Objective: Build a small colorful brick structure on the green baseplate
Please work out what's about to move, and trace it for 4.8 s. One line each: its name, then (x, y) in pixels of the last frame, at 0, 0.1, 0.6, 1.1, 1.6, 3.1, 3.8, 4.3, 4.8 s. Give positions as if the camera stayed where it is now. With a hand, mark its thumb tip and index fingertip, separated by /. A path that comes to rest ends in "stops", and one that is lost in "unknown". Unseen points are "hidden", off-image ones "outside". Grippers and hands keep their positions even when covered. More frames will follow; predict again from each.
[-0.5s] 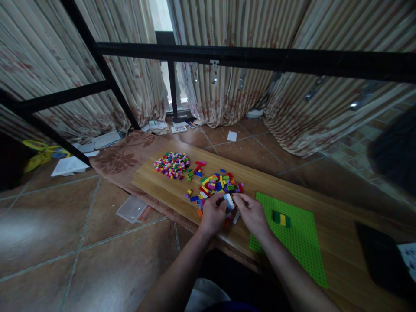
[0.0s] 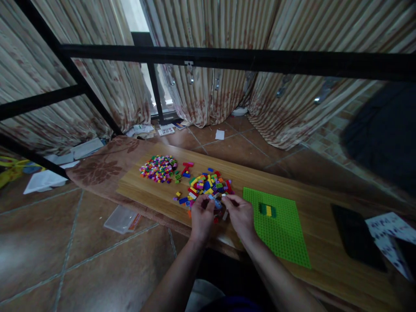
white brick: (224, 196) (222, 195) (271, 199) (266, 203) (264, 202) hidden hidden hidden (212, 216)
left hand: (216, 199)/(213, 198) (214, 197)/(210, 193) (212, 194)/(212, 189) stops
right hand: (224, 196)/(222, 198) (221, 195)/(219, 195) (276, 200)/(269, 196) (275, 202)/(265, 200) (270, 203)/(264, 199) (232, 215)/(230, 208) (206, 243)/(201, 239) (210, 230)/(203, 226) (219, 219)/(216, 209)

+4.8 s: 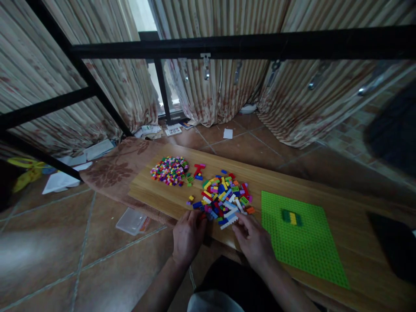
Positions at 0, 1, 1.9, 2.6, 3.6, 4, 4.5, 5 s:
white brick: (229, 223) (235, 217) (234, 226) (251, 249) hidden hidden hidden hidden
light blue brick: hidden hidden (226, 232) (240, 259) hidden hidden hidden hidden
left hand: (203, 220)/(202, 216) (209, 220)/(208, 210) (224, 223)/(224, 228) (236, 248)/(236, 251) (217, 223)/(217, 214) (215, 221)/(217, 217) (202, 218)/(197, 210) (201, 210)/(193, 200)
right hand: (236, 226)/(233, 215) (237, 216)/(233, 214) (231, 228)/(227, 227) (240, 243)/(237, 246) (265, 225)/(260, 218) (248, 224)/(245, 213) (241, 239)/(241, 234) (237, 221)/(237, 225)

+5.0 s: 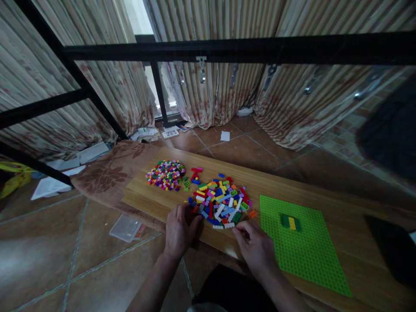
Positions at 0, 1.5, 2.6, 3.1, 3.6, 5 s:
long light blue brick: hidden hidden (245, 217) (245, 260) (241, 217) hidden
left hand: (198, 216)/(190, 206) (219, 232)/(213, 220) (232, 214)/(233, 207) (240, 263)/(237, 268) (219, 213)/(220, 210) (193, 186)/(198, 185)
right hand: (236, 228)/(236, 231) (240, 199)/(237, 198) (247, 209)/(242, 218) (247, 266)/(242, 278) (245, 221)/(238, 214) (239, 192)/(235, 189)

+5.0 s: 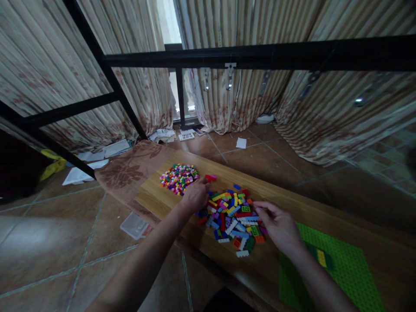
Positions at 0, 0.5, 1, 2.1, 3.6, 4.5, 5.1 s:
dark blue brick: hidden hidden (247, 250) (302, 249) (306, 247) stops
left hand: (207, 194)/(212, 193) (225, 201)/(225, 197) (244, 247)/(248, 244) (299, 253)/(305, 248) (302, 253)/(306, 251) (300, 253)/(309, 238) (294, 243)/(305, 231)
right hand: (257, 208)/(252, 204) (244, 207)/(238, 201) (275, 250)/(265, 241) (361, 287)/(350, 269) (331, 266)/(320, 248) (338, 251)/(324, 241) (315, 247)/(307, 237)

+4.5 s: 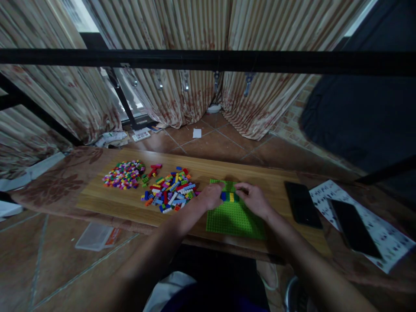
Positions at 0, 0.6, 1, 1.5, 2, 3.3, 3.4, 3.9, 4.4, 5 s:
dark blue brick: (224, 196) (223, 196) (226, 197) (225, 197) (225, 197) (231, 209) (230, 207) (226, 203) (225, 196) (226, 197)
left hand: (220, 202)/(226, 190) (215, 196)/(223, 187) (210, 208)/(215, 200) (214, 213)/(217, 207) (214, 215)/(219, 208) (216, 213)/(221, 206) (218, 214)/(222, 205) (224, 208)/(225, 204) (224, 200)/(227, 195) (224, 200)/(227, 197)
right hand: (237, 191)/(232, 188) (227, 194)/(224, 190) (224, 199)/(221, 195) (225, 201)/(223, 200) (226, 200)/(221, 197) (235, 213)/(233, 212) (232, 211)/(233, 211) (241, 208)/(239, 210) (246, 207)/(243, 209) (231, 196)/(229, 193)

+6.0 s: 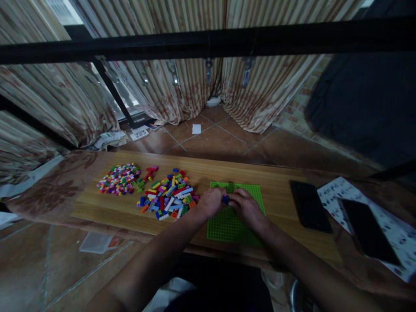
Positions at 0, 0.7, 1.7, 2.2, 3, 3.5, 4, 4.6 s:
dark blue brick: (226, 199) (225, 200) (222, 210) (222, 210) (223, 210) (229, 197) (232, 199) (233, 198)
dark green brick: hidden (229, 200) (239, 217) (239, 217) (239, 217) (244, 217) (258, 212) hidden
left hand: (224, 203)/(226, 202) (224, 206)/(226, 200) (221, 217)/(225, 210) (221, 217)/(225, 209) (223, 216)/(225, 207) (228, 202)/(230, 193) (231, 204)/(233, 196) (232, 202)/(233, 201)
right hand: (230, 203)/(225, 198) (232, 205)/(228, 197) (236, 205)/(232, 194) (234, 205)/(228, 199) (240, 216)/(238, 208) (248, 224)/(241, 215) (258, 220)/(255, 209) (236, 200)/(233, 197)

